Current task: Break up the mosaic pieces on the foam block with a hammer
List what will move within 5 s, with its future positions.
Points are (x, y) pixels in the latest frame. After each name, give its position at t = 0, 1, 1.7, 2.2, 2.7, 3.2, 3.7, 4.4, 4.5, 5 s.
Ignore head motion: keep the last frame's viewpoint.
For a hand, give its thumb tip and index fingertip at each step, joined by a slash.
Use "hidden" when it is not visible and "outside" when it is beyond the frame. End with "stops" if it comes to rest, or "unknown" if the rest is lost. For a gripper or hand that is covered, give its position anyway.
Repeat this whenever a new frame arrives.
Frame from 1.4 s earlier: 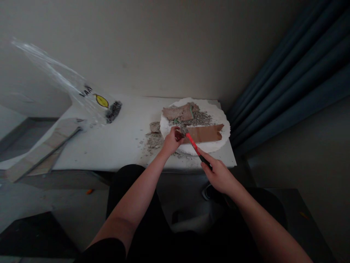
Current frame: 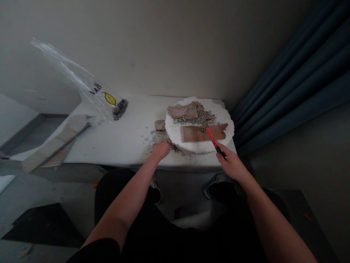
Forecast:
hammer with red and black handle: (214, 142) (213, 142) (214, 141) (214, 141) (213, 142) (204, 142) (204, 141) (202, 144) stops
left hand: (167, 148)/(169, 147) (186, 135)/(187, 136) (189, 134)/(189, 135) (189, 135)/(189, 135) (189, 135)/(189, 135) (190, 136)/(187, 127) (189, 137)/(187, 126) (189, 137)/(186, 126) (189, 137)/(186, 126) (182, 134)/(180, 123)
right hand: (217, 154)/(214, 141) (217, 155)/(214, 141) (217, 155)/(214, 140) (217, 155)/(214, 140) (217, 155)/(214, 140) (210, 158)/(206, 141) (209, 159)/(204, 142) (209, 160)/(203, 143) stops

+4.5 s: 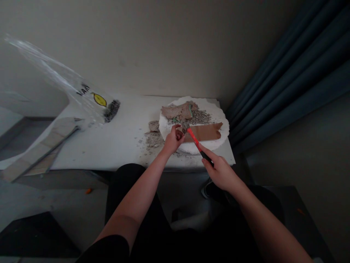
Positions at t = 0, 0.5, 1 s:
left hand: (184, 137)/(181, 126) (177, 135)/(175, 123) (163, 133)/(161, 125)

